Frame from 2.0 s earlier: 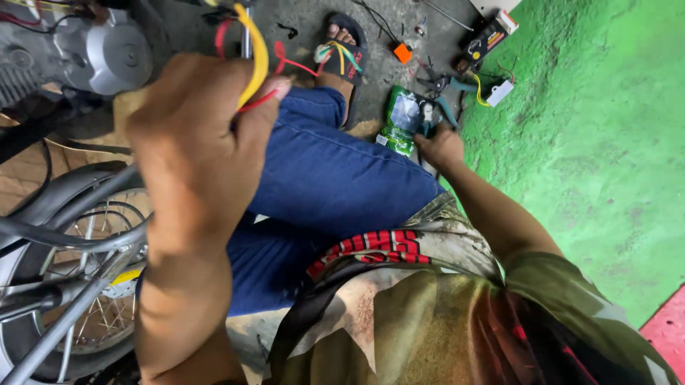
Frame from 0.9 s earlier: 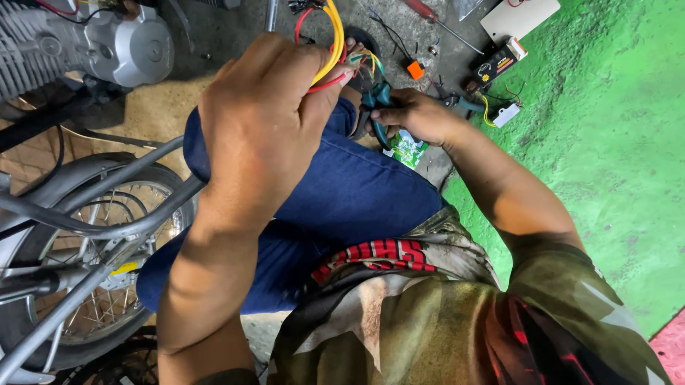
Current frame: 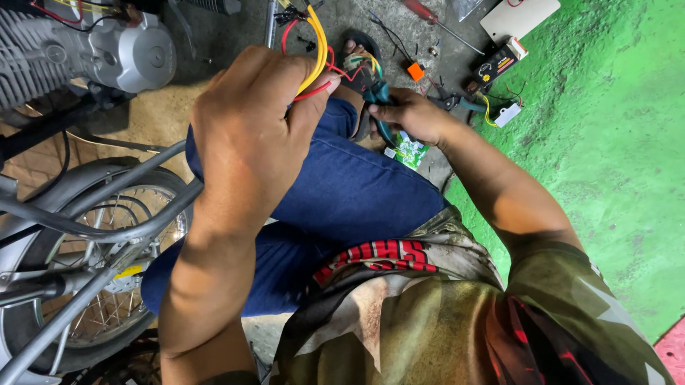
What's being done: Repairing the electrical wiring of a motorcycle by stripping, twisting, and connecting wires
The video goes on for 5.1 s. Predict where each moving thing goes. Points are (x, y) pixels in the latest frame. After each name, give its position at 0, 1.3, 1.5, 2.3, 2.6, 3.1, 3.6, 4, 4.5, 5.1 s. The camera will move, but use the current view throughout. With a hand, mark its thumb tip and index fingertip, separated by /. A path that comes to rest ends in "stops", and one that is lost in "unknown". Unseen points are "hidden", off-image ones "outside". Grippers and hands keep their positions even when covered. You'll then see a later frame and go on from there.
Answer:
teal-handled cutting pliers: (377, 96) (333, 137) (291, 167) (201, 85) (200, 165) (239, 227) (309, 270) (291, 267) (293, 244) (291, 248)
relay with orange socket and coloured wires: (310, 77) (207, 164) (218, 185) (220, 137) (232, 204) stops
red wire with ring terminal: (287, 34) (228, 150) (221, 170) (213, 197) (210, 233) (248, 303) (141, 350) (143, 325) (149, 314) (144, 317)
left hand: (327, 74)/(315, 77) (232, 168)/(206, 141) (237, 187)/(209, 158) (250, 174)/(217, 153) (218, 264)/(123, 213) (201, 291)/(237, 261) (204, 371)/(184, 367) (209, 346)/(190, 344) (213, 332)/(191, 333) (202, 333)/(187, 336)
right hand: (371, 110)/(370, 113) (262, 178)/(278, 141) (227, 192)/(248, 163) (139, 136)/(171, 86) (164, 206)/(171, 152) (228, 247)/(201, 228) (326, 286)/(271, 258) (311, 277)/(251, 248) (332, 248)/(256, 228) (316, 246)/(275, 238)

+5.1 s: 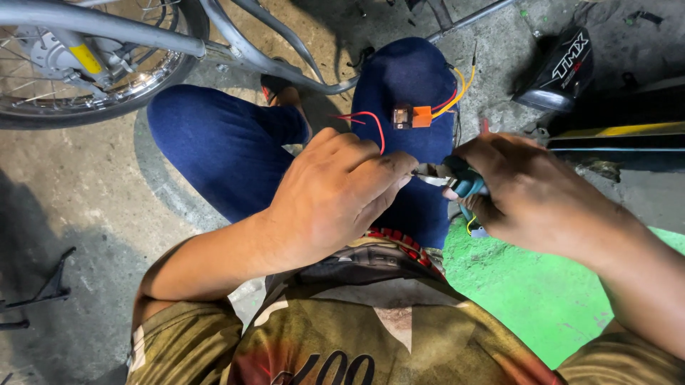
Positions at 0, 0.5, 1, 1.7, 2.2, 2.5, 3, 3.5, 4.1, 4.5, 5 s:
teal-handled cutting pliers: (456, 179) (459, 173) (470, 172) (467, 173) (467, 173) (469, 175) (479, 171) (508, 176) (455, 207) (465, 191) (465, 191)
red wire with ring terminal: (376, 120) (396, 110) (394, 108) (390, 108) (390, 108) (392, 108) (405, 109) (400, 101) (352, 72) (385, 72) (367, 64)
left hand: (401, 171)/(409, 162) (412, 182)/(404, 181) (415, 169)/(416, 170) (418, 168)/(412, 174) (419, 170)/(409, 175) (420, 167)/(411, 172) (443, 176)/(427, 182) (442, 153)/(438, 154) (370, 109)/(382, 98) (372, 85)/(377, 73) (349, 49)/(345, 54)
right hand: (477, 191)/(459, 162) (457, 180)/(467, 162) (499, 191)/(463, 166) (488, 193)/(467, 170) (476, 194)/(465, 171) (469, 195)/(468, 167) (476, 187)/(475, 152) (511, 195)/(516, 192) (449, 212)/(471, 194) (493, 108)/(483, 115) (445, 126)/(449, 119)

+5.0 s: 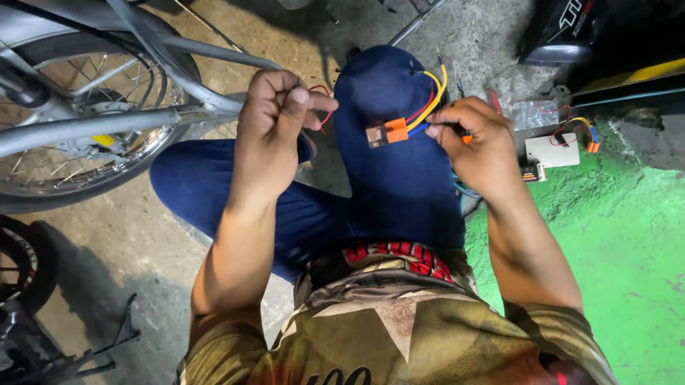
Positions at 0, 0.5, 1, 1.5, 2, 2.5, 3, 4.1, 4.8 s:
relay with orange socket and coloured wires: (394, 130) (386, 142) (391, 119) (396, 106) (393, 109) (397, 101) (403, 101) (392, 102) (387, 97)
red wire with ring terminal: (323, 96) (334, 102) (344, 108) (346, 100) (349, 96) (348, 94) (352, 96) (346, 93) (344, 92)
left hand: (299, 88)/(300, 92) (403, 151)/(411, 129) (405, 138)/(412, 129) (397, 132)/(402, 123) (396, 133)/(406, 122) (394, 129)/(401, 121) (396, 125)/(402, 117) (389, 128)/(395, 120) (389, 126)/(391, 114)
right hand: (431, 127)/(434, 119) (426, 120)/(425, 120) (431, 114)/(429, 138) (429, 124)/(419, 114) (427, 111)/(427, 134) (422, 113)/(417, 115) (418, 115)/(420, 113) (418, 112)/(416, 108) (425, 111)/(413, 101)

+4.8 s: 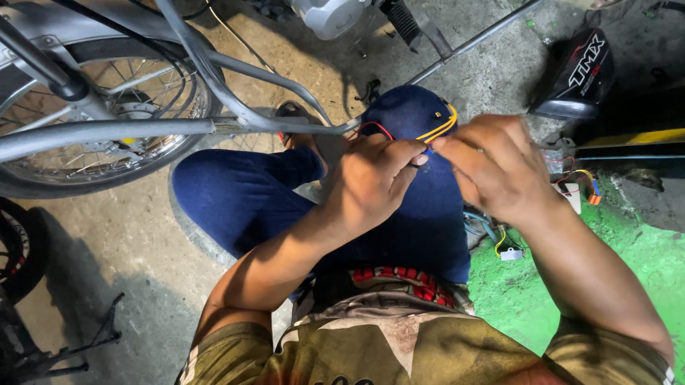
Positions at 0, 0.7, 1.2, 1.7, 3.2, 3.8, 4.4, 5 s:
relay with orange socket and coloured wires: (428, 139) (435, 143) (432, 143) (438, 150) outside outside outside outside
red wire with ring terminal: (376, 125) (378, 126) (377, 127) (379, 127) outside outside outside hidden
left hand: (414, 161)/(418, 150) (422, 161)/(426, 160) (416, 161)/(422, 157) (425, 167)/(427, 158) outside outside outside (392, 12)/outside
right hand: (451, 152)/(441, 141) (446, 147)/(454, 155) (453, 149)/(442, 149) (444, 159)/(453, 155) outside outside outside outside

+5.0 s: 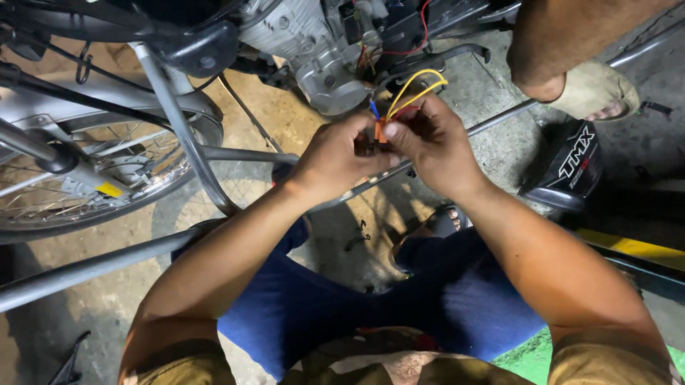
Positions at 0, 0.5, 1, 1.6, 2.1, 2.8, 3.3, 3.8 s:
relay with orange socket and coloured wires: (382, 129) (384, 135) (384, 133) (385, 133) (393, 122) (448, 103) stops
red wire with ring terminal: hidden hidden hidden (365, 178) hidden hidden (343, 150) (346, 150)
left hand: (399, 162)/(387, 135) (404, 159)/(401, 128) (391, 160)/(395, 136) (392, 153)/(395, 136) (406, 143)/(392, 122) (384, 127)/(372, 126) (314, 91)/(340, 106) (325, 100)/(332, 105)
right hand: (387, 126)/(395, 114) (404, 115)/(407, 109) (422, 109)/(413, 105) (430, 110)/(422, 97) (443, 87)/(442, 89) (489, 47)/(485, 52) stops

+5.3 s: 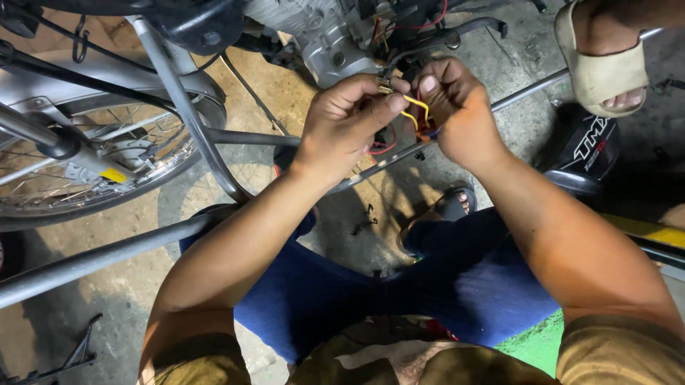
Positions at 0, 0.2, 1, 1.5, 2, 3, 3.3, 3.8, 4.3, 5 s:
relay with orange socket and coloured wires: (425, 129) (433, 131) (440, 125) (438, 126) (437, 129) (406, 128) (400, 120) (400, 122) (404, 125) (431, 106)
red wire with ring terminal: (383, 145) (379, 139) (374, 134) (366, 133) (358, 131) (355, 127) (357, 126) (358, 127) (358, 131) hidden
left hand: (400, 103)/(403, 87) (396, 98)/(394, 74) (391, 102)/(385, 68) (381, 90)/(380, 79) (371, 81)/(363, 102) (350, 65)/(357, 70) (350, 66)/(359, 66) (351, 68)/(358, 65) (344, 62)/(348, 73) (414, 131)/(400, 80)
right hand: (420, 76)/(422, 88) (430, 71)/(429, 79) (442, 52)/(437, 69) (442, 58)/(440, 67) (444, 68)/(443, 75) (438, 83)/(429, 82) (438, 86)/(429, 84) (442, 81)/(433, 81) (450, 84)/(443, 82) (498, 71)/(492, 63)

